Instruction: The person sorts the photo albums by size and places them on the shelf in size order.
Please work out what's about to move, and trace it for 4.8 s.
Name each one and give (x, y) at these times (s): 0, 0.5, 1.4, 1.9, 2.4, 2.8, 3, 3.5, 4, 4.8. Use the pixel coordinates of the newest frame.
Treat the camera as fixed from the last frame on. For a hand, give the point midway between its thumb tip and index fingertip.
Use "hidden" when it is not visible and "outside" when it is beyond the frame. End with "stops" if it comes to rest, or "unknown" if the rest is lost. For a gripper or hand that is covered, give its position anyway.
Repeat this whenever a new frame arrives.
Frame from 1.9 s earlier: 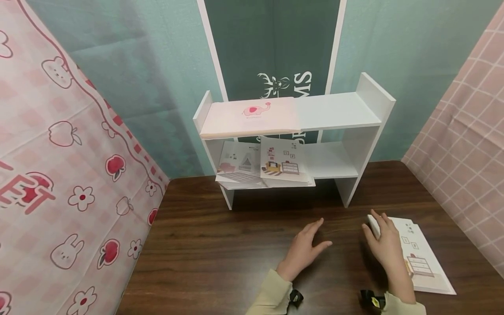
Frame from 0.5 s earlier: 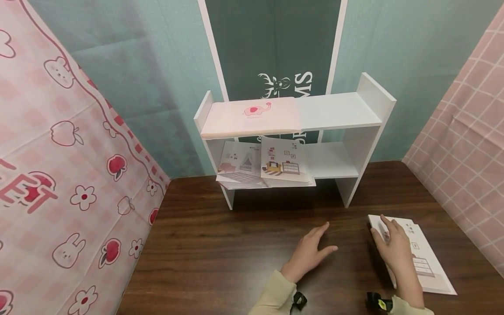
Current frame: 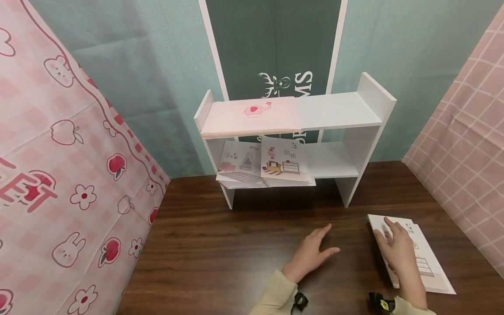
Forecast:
stack of white illustrated photo albums: (414, 254) (414, 254) (414, 254) (414, 254) (414, 254) (414, 254) (414, 254) (414, 254) (414, 254) (404, 251)
left hand: (342, 239) (344, 241) (349, 246) (352, 248) (356, 250) (357, 250) (358, 251) (361, 253) (365, 255) (367, 258)
right hand: (391, 226) (395, 229) (405, 233) (408, 237) (414, 239) (417, 241) (419, 243) (425, 248) (431, 250) (435, 251)

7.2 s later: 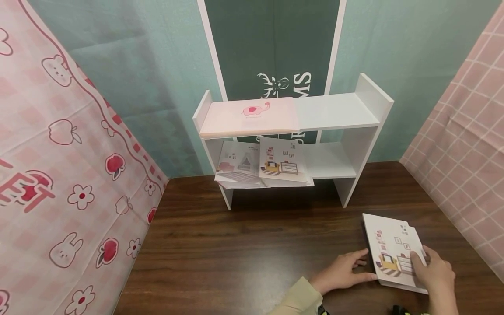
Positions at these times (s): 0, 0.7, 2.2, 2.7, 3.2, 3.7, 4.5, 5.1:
stack of white illustrated photo albums: (397, 251) (394, 252) (394, 252) (391, 250) (391, 251) (390, 250) (387, 245) (383, 245)
left hand: (381, 266) (381, 265) (377, 256) (374, 252) (376, 254) (375, 253) (371, 251) (368, 252)

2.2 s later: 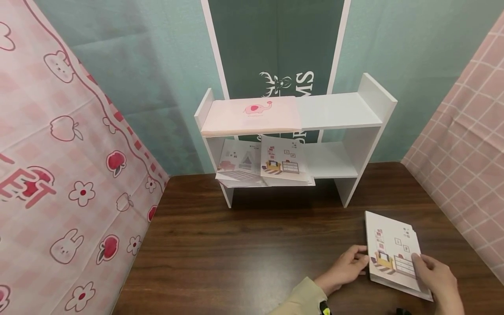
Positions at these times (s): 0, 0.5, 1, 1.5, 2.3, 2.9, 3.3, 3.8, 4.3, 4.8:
stack of white illustrated photo albums: (395, 253) (392, 251) (392, 252) (391, 251) (388, 246) (384, 246) (384, 245) (382, 244) stops
left hand: (377, 257) (375, 253) (377, 255) (376, 253) (372, 251) (368, 253) (368, 253) stops

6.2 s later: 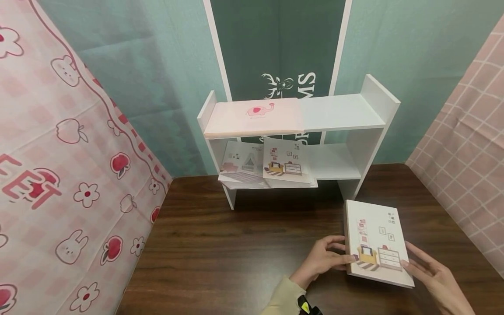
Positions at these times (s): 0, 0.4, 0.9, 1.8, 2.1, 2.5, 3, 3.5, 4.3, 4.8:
stack of white illustrated photo albums: (376, 241) (374, 239) (373, 238) (370, 234) (369, 232) (367, 229) (366, 227) (363, 225) (360, 220) (357, 217)
left hand: (358, 252) (356, 251) (355, 250) (352, 245) (350, 244) (349, 242) (347, 239) (345, 238) (341, 234) (338, 231)
right hand: (415, 254) (412, 253) (410, 252) (406, 246) (406, 244) (403, 241) (400, 239) (399, 236) (396, 232) (393, 228)

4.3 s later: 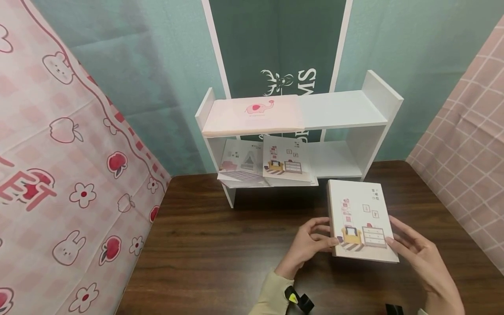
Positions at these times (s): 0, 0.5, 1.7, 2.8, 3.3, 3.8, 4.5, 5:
stack of white illustrated photo albums: (361, 219) (358, 215) (352, 206) (348, 201) (347, 199) (347, 198) (345, 195) (344, 192)
left hand: (342, 233) (339, 230) (334, 221) (329, 216) (329, 213) (329, 211) (329, 208) (329, 206)
right hand: (397, 231) (394, 227) (389, 219) (385, 213) (384, 211) unknown

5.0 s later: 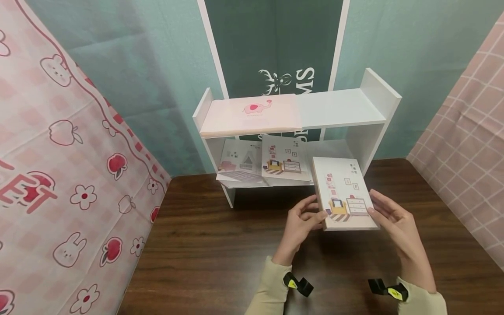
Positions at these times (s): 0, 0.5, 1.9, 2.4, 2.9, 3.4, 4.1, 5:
stack of white illustrated photo albums: (343, 192) (342, 191) (341, 187) (339, 185) (339, 184) (339, 184) (338, 182) (336, 181)
left hand: (328, 206) (327, 205) (327, 200) (325, 197) (329, 202) (333, 205) (337, 206) (339, 205)
right hand: (379, 204) (378, 202) (376, 199) (374, 198) (369, 207) (366, 210) stops

